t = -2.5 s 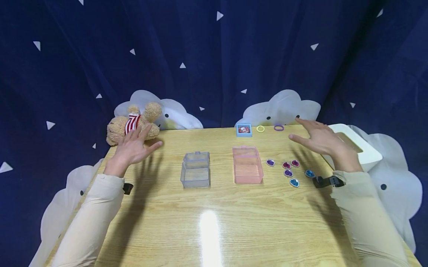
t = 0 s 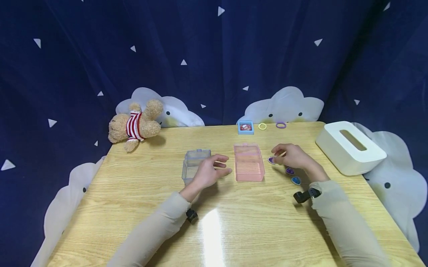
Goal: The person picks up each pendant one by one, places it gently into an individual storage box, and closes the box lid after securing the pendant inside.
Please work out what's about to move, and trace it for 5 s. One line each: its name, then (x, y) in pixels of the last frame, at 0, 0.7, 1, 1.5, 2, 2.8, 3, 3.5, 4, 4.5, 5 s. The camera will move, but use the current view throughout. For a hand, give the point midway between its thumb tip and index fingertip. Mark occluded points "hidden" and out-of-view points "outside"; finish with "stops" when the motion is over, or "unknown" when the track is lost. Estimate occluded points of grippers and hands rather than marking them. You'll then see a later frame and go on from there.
purple heart pendant: (272, 160) (272, 160) (272, 160) (273, 160) (271, 157) (260, 155) (258, 158) (253, 164) (251, 168) stops
left hand: (232, 164) (240, 165) stops
right hand: (274, 156) (273, 159) (272, 159) (273, 160) (271, 157) (262, 157) (259, 159) (255, 165) (252, 169) stops

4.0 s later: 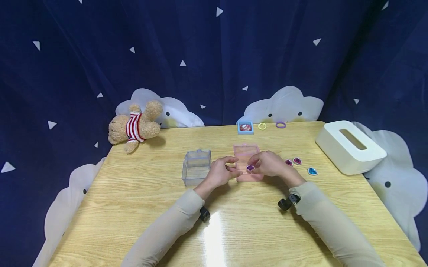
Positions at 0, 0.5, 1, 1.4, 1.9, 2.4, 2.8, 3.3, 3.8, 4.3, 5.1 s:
right hand: (252, 169) (252, 170) (252, 168) (255, 161) (265, 153) (279, 156) (286, 159) stops

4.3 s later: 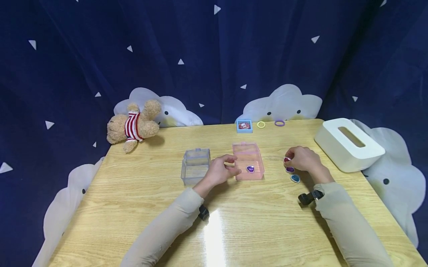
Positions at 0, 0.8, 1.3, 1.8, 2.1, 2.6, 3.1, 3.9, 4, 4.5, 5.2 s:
magenta heart pendant: (287, 159) (287, 158) (287, 158) (282, 154) (276, 150) (264, 151) (254, 158) (251, 164) stops
right hand: (287, 161) (287, 159) (287, 159) (281, 154) (276, 151) (265, 152) (257, 160) (252, 165) (252, 166) (253, 166) (256, 158)

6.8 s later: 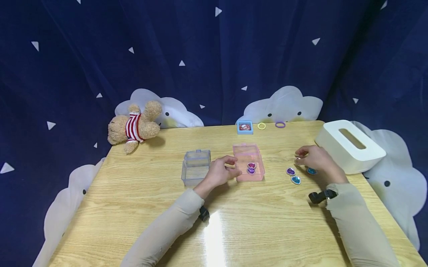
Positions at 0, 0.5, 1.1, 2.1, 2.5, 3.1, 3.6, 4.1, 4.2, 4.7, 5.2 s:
magenta heart pendant: (298, 159) (299, 160) (295, 157) (262, 157) (254, 161) (251, 165) (251, 167) (240, 167) stops
left hand: (241, 166) (241, 166) (241, 166) (241, 166) (241, 166) (241, 166) (241, 166) (241, 166) (241, 166) (240, 165) (232, 160)
right hand: (297, 157) (298, 160) (294, 158) (264, 158) (255, 162) (251, 167) (251, 168) (252, 168) (252, 168) (255, 162) (262, 156)

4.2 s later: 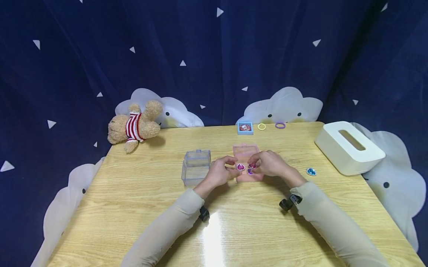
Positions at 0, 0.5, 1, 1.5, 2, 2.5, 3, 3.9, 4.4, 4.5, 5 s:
purple heart pendant: (291, 172) (291, 172) (291, 172) (291, 172) (291, 172) (291, 172) (291, 172) (290, 171) (289, 170) (288, 169) (284, 164)
left hand: (241, 166) (240, 165) (232, 161) (216, 158) (199, 159) (187, 162) (185, 168) stops
right hand: (252, 168) (255, 162) (262, 156) (271, 153) (281, 155) (288, 162) (290, 168) (289, 173) (288, 171) (288, 171) (285, 165)

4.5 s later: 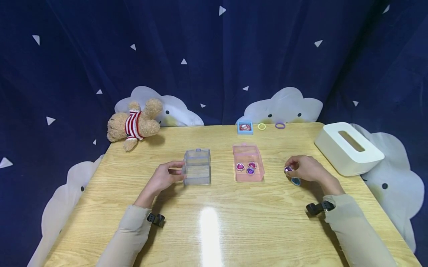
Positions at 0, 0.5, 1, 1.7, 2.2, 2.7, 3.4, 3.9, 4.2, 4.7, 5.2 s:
purple heart pendant: (288, 169) (284, 164) (274, 155) (245, 154) (226, 159) (214, 162) (202, 168) (200, 170) (200, 171) stops
right hand: (288, 171) (284, 165) (275, 156) (247, 156) (226, 160) (214, 163) (202, 169) (200, 172) stops

